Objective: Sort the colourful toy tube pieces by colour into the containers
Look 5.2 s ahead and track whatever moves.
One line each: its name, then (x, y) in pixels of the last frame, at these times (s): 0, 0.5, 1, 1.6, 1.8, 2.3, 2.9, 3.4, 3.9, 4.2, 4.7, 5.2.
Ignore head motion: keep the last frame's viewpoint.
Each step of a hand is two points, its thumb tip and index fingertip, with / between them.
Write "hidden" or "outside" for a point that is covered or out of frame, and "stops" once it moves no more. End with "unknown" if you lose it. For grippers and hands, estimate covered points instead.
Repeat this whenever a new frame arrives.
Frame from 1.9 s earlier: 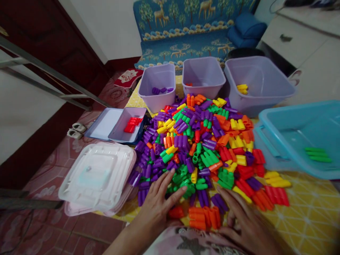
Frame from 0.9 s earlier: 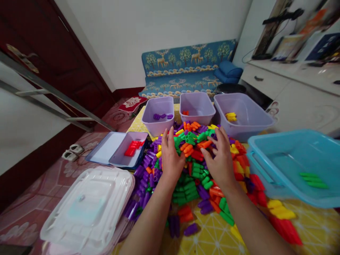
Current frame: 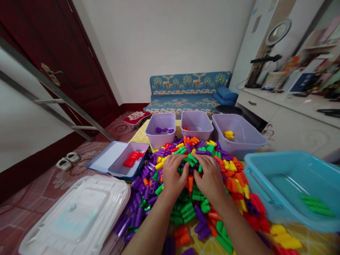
green tube piece: hidden (206, 156) (278, 179) (291, 185) stops
purple tube piece: hidden hidden hidden (194, 166) (191, 166) (172, 142) hidden hidden hidden hidden hidden hidden
left hand: (188, 163)/(189, 158) (187, 163)/(189, 158) (187, 165)/(191, 163) (190, 172)/(195, 160) (192, 168)/(193, 161) (174, 143)/(175, 142) (190, 171)/(193, 154) (191, 170)/(191, 157) (184, 160)/(184, 155) (184, 161)/(180, 151) (182, 163)/(182, 156) (185, 160)/(186, 154)
right hand: (197, 169)/(191, 156) (206, 159)/(206, 156) (247, 152)/(240, 146) (198, 167)/(193, 160) (198, 163)/(195, 160) (196, 164)/(195, 160) (197, 167)/(194, 159) (200, 163)/(204, 152) (199, 163)/(196, 159) (195, 165)/(194, 160) (193, 167)/(191, 158) (194, 167)/(191, 154)

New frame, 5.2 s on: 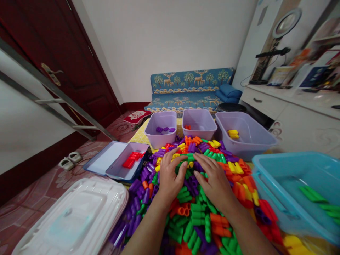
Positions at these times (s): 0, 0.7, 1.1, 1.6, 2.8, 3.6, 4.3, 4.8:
green tube piece: (191, 158) (200, 164) (274, 155) (298, 196) stops
purple tube piece: hidden hidden hidden hidden (197, 168) (196, 164) (183, 157) (170, 133)
left hand: (187, 163)/(188, 156) (189, 166)/(188, 161) (188, 164)/(186, 162) (183, 161)/(183, 156) (188, 164)/(191, 161) (195, 170)/(193, 157) (184, 161)/(184, 151) (179, 141)/(176, 131)
right hand: (196, 170)/(193, 156) (201, 166)/(197, 160) (265, 155)/(268, 159) (223, 160)/(225, 151) (211, 171)/(209, 169) (199, 168)/(195, 160) (195, 171)/(194, 158) (198, 168)/(196, 160)

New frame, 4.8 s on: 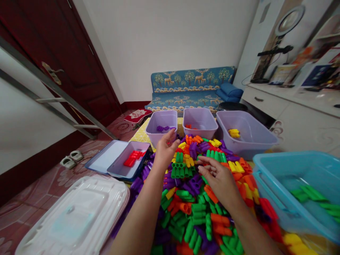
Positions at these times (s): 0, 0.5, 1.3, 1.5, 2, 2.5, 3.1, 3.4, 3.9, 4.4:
orange tube piece: hidden hidden (194, 166) (194, 166) (194, 166) (194, 166) (195, 165) (196, 161) (202, 167) (191, 121)
left hand: (180, 140)/(177, 129) (193, 156)/(198, 151) (198, 161)/(195, 160) (190, 156)/(191, 155) (195, 156)/(196, 154) (176, 142)/(170, 131) (197, 169)/(197, 161) (194, 159)/(196, 162) (190, 155)/(192, 155) (182, 154)/(183, 150)
right hand: (199, 167)/(197, 159) (202, 165)/(199, 159) (202, 166)/(200, 156) (208, 170)/(204, 161) (209, 170)/(207, 164) (203, 168)/(201, 162) (202, 170)/(200, 157) (199, 167)/(199, 158) (205, 166)/(203, 162) (218, 157)/(223, 143)

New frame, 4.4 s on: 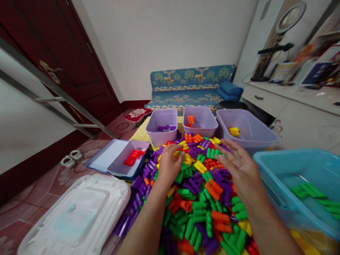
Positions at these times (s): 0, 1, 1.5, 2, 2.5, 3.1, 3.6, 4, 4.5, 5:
orange tube piece: (191, 120) (198, 125) stops
yellow tube piece: (200, 167) (194, 166) (198, 170) (205, 165) (268, 149) hidden hidden hidden hidden hidden
left hand: (182, 152)/(184, 148) (187, 166)/(194, 155) (188, 156)/(187, 156) (189, 163)/(190, 156) (181, 155)/(182, 147) (190, 162)/(190, 152) (196, 170)/(198, 156) (190, 160)/(194, 149) (187, 158)/(191, 152) (189, 159)/(193, 153)
right hand: (218, 155)/(223, 141) (198, 171)/(192, 158) (213, 168)/(210, 160) (205, 169)/(201, 161) (217, 157)/(220, 145) (199, 172)/(192, 156) (198, 167)/(195, 159) (200, 165)/(199, 155) (225, 166)/(224, 159) (212, 169)/(201, 158)

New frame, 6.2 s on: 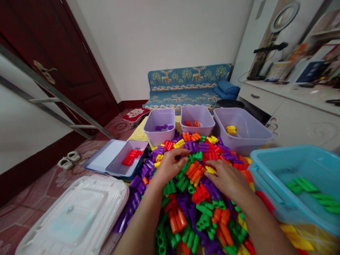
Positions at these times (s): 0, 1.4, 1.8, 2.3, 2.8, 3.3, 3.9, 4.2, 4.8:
yellow tube piece: (210, 170) (225, 126) (231, 130) stops
green tube piece: hidden hidden (192, 155) (188, 152) (187, 151) (198, 160) (255, 182) (303, 200) (303, 200)
left hand: (187, 159)/(191, 153) (187, 159)/(191, 154) (187, 159)/(190, 155) (191, 162)/(188, 149) (189, 159)/(189, 157) (196, 165)/(194, 165) (191, 166)/(193, 160) (183, 183)/(191, 163) (190, 163)/(187, 161)
right hand: (207, 171)/(206, 163) (209, 158)/(207, 151) (202, 170)/(193, 158) (201, 175)/(188, 161) (200, 175)/(187, 161) (195, 164)/(195, 155) (251, 149)/(243, 144) (208, 174)/(206, 160) (192, 174)/(189, 152)

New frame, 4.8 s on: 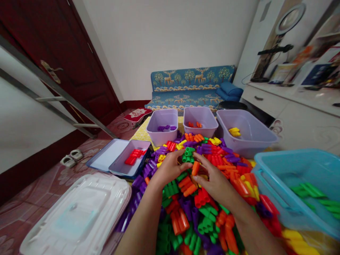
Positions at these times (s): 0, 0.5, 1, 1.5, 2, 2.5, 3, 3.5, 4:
red tube piece: (171, 147) (171, 147) (174, 145) (176, 150) (148, 143) (136, 153) stops
green tube piece: hidden hidden hidden hidden (185, 157) (185, 157) (186, 154) (199, 162) hidden
left hand: (193, 164)/(190, 162) (187, 160)/(188, 160) (175, 147)/(174, 142) (177, 151)/(178, 149) (148, 145)/(146, 143) (179, 155)/(181, 143) (190, 155)/(190, 149) (196, 158)/(197, 147) (187, 155)/(189, 151)
right hand: (195, 175)/(192, 153) (198, 170)/(195, 156) (198, 170)/(195, 157) (197, 170)/(195, 158) (197, 170)/(194, 159) (198, 170)/(195, 157) (197, 165)/(197, 153) (204, 162)/(205, 157) (223, 152)/(222, 149)

